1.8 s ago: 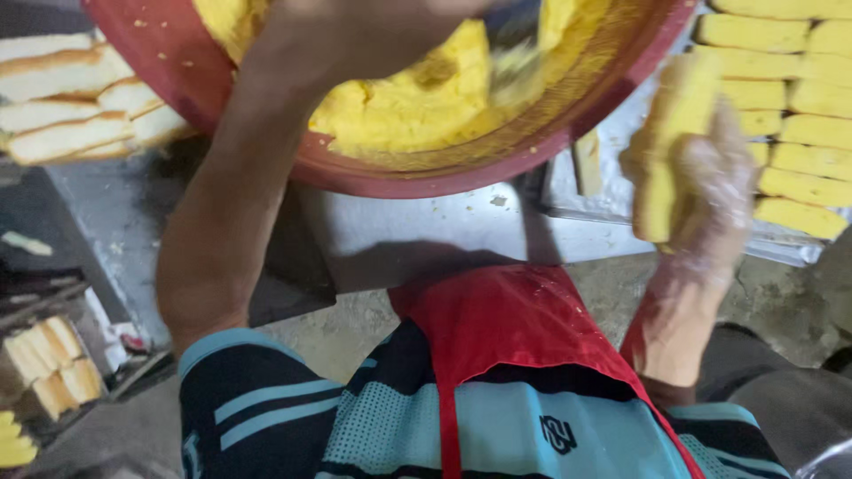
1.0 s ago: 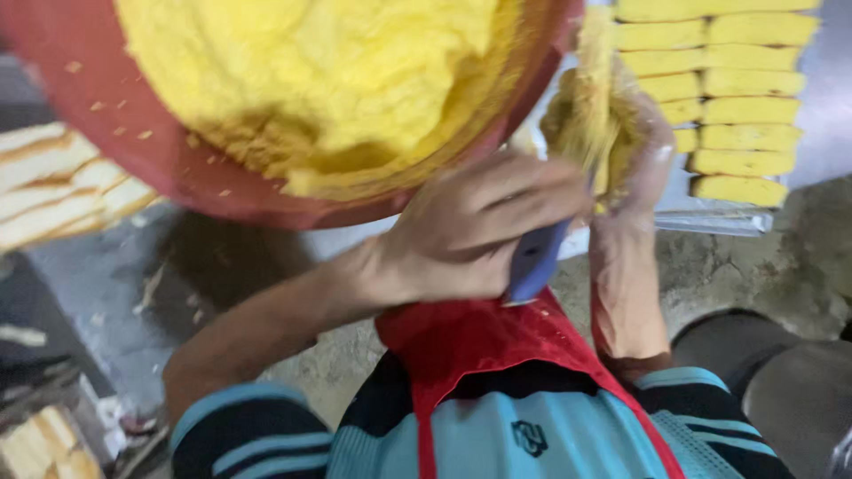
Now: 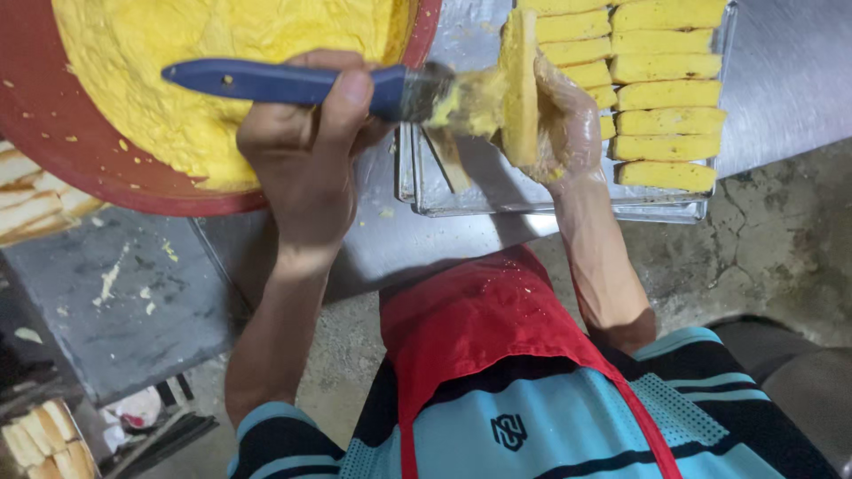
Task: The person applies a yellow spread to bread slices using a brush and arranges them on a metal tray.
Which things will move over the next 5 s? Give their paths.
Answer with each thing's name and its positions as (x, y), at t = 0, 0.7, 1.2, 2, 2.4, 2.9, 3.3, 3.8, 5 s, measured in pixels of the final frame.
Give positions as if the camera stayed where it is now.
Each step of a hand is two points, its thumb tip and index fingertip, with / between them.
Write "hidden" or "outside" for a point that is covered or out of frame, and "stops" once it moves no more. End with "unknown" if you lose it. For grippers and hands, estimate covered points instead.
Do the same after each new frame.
blue-handled brush: (339, 88) (431, 8) (462, 43) (348, 101) (242, 123) (228, 133) (247, 126) (315, 126) (361, 79)
bread slice: (520, 88) (526, 99) (527, 127) (589, 174) (583, 154) (594, 146) stops
bread slice: (450, 162) (450, 162) (450, 162) (450, 162) (450, 162) (450, 162) (460, 138) (488, 122) (465, 117)
left hand: (358, 77)/(367, 69) (490, 34)/(490, 14) (434, 7)/(436, 26) (386, 116)/(380, 104) (291, 122)/(273, 117) (256, 131)/(242, 124) (300, 150)/(281, 135) (316, 112)/(314, 106) (334, 86)/(333, 77)
right hand: (552, 54)/(512, 26) (548, 81)/(511, 36) (546, 108)/(529, 67) (569, 179)/(590, 161) (573, 180)/(599, 165) (541, 167)/(564, 145) (517, 155)/(514, 123) (613, 121)/(582, 89) (597, 99)/(558, 85)

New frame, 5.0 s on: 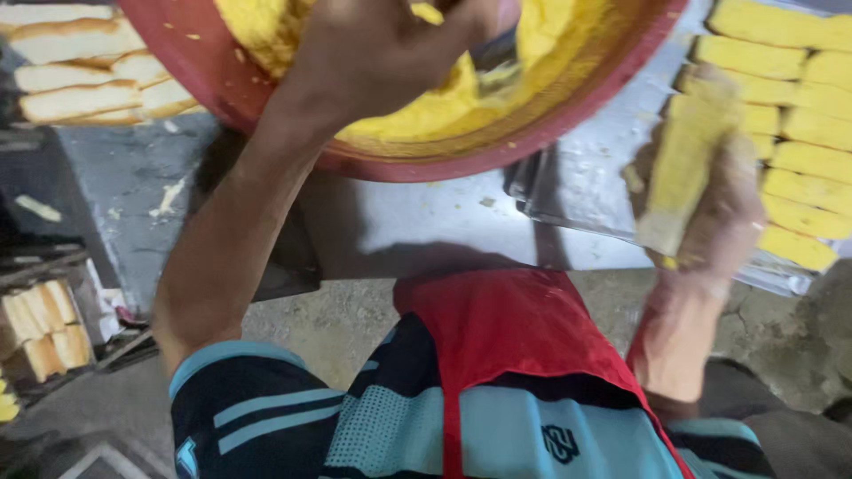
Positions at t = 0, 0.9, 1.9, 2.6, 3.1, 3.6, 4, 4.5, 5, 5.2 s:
blue-handled brush: (493, 47) (610, 269) hidden (470, 81) (654, 39) (619, 49) (556, 144) (603, 162) (547, 56) (415, 90)
bread slice: (684, 166) (742, 117) (691, 165) (667, 154) (705, 182) (724, 170) (775, 138) (779, 163) (686, 195) (648, 191)
left hand: (459, 46)/(462, 34) (619, 233)/(658, 224) unknown
right hand: (737, 143)/(690, 111) (755, 71)/(693, 52) (742, 140)/(676, 107) (703, 155)/(672, 85) (679, 122)/(633, 90) (711, 90)/(656, 69) (777, 97)/(721, 61) (746, 115)/(687, 104) (753, 186)/(667, 131) (756, 193)/(678, 161)

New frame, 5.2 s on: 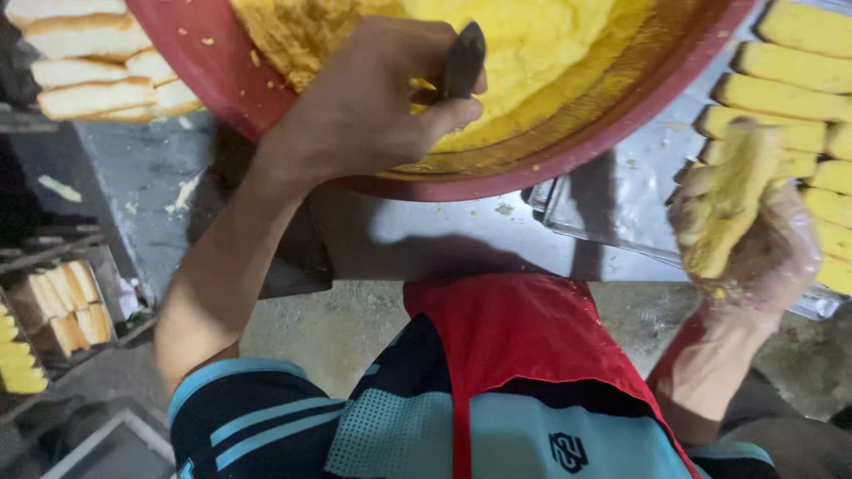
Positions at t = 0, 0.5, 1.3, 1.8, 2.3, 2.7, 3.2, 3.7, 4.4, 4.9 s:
blue-handled brush: (463, 64) (534, 49) outside (546, 60) (668, 208) (659, 216) (634, 253) (536, 199) (287, 199) (29, 351)
bread slice: (729, 197) (728, 173) (735, 213) (665, 218) (689, 214) (697, 214) (694, 214) (705, 217) (651, 179) (651, 179)
left hand: (463, 102)/(461, 89) (568, 85)/(559, 55) (580, 45)/outside (586, 88)/(565, 69) (678, 224)/(691, 205) (664, 223)/(680, 214) (625, 260)/(654, 256) (557, 199)/(561, 186) (321, 188)/(299, 170) (33, 332)/(28, 331)
right hand: (826, 203)/(735, 160) (841, 173)/(759, 123) (715, 215)/(772, 164) (657, 235)/(691, 188) (660, 234)/(694, 211) (668, 237)/(701, 213) (679, 241)/(705, 210) (649, 199)/(668, 200) (809, 194)/(810, 193) (238, 228)/(187, 198)

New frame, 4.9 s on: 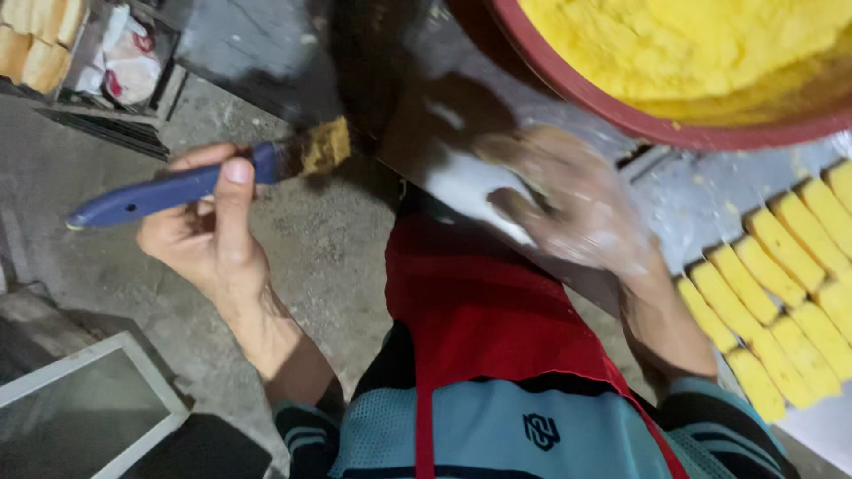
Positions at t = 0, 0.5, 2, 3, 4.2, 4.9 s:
blue-handled brush: (213, 180) (95, 138) (488, 15) outside (825, 107) (812, 289)
bread slice: hidden hidden (802, 283) (780, 228) (820, 267) (829, 244)
left hand: (237, 164)/(220, 156) (106, 125)/(110, 121) (517, 62)/(514, 30) outside (842, 104)/(829, 90) (838, 317)/outside
right hand: (498, 199)/(492, 148) outside (779, 300)/(786, 250) (840, 243)/(839, 197) outside/(851, 238) outside

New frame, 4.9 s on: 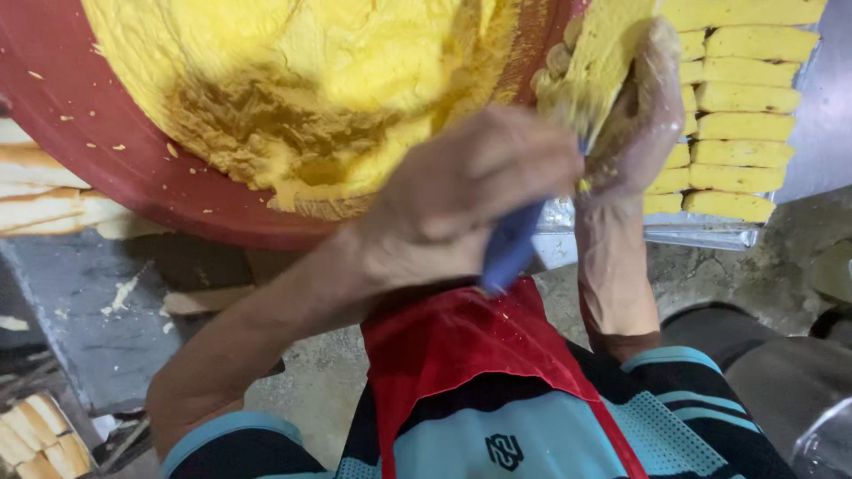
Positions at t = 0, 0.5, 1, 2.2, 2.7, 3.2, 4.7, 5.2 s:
blue-handled brush: (532, 206) (532, 241) (470, 55) (575, 239) (622, 54) hidden outside outside
bread slice: (606, 67) (574, 82) (631, 142) (614, 59) (647, 60) (643, 150) hidden hidden
thin bread slice: (208, 301) (208, 301) (208, 301) (208, 301) (208, 301) (208, 301) (52, 412) hidden
left hand: (577, 204)/(576, 164) (537, 203)/(562, 189) (445, 34)/(413, 69) (580, 186)/(608, 165) (588, 170)/(591, 156) unknown
right hand: (657, 42)/(613, 27) (628, 60)/(581, 38) (714, 100)/(640, 69) (662, 39)/(612, 22) (668, 76)/(635, 32) (663, 132)/(637, 83) (228, 296)/(169, 286) unknown

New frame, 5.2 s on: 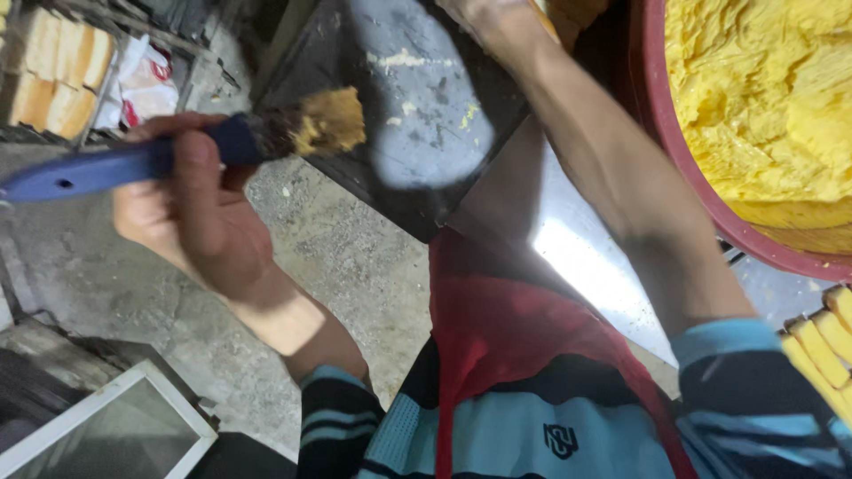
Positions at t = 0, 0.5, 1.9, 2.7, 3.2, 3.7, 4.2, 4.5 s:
blue-handled brush: (186, 150) (330, 130) outside outside outside outside outside outside
bread slice: hidden hidden (798, 438) outside outside outside outside outside
left hand: (190, 139)/(188, 124) (270, 112)/(265, 86) outside outside outside outside outside outside

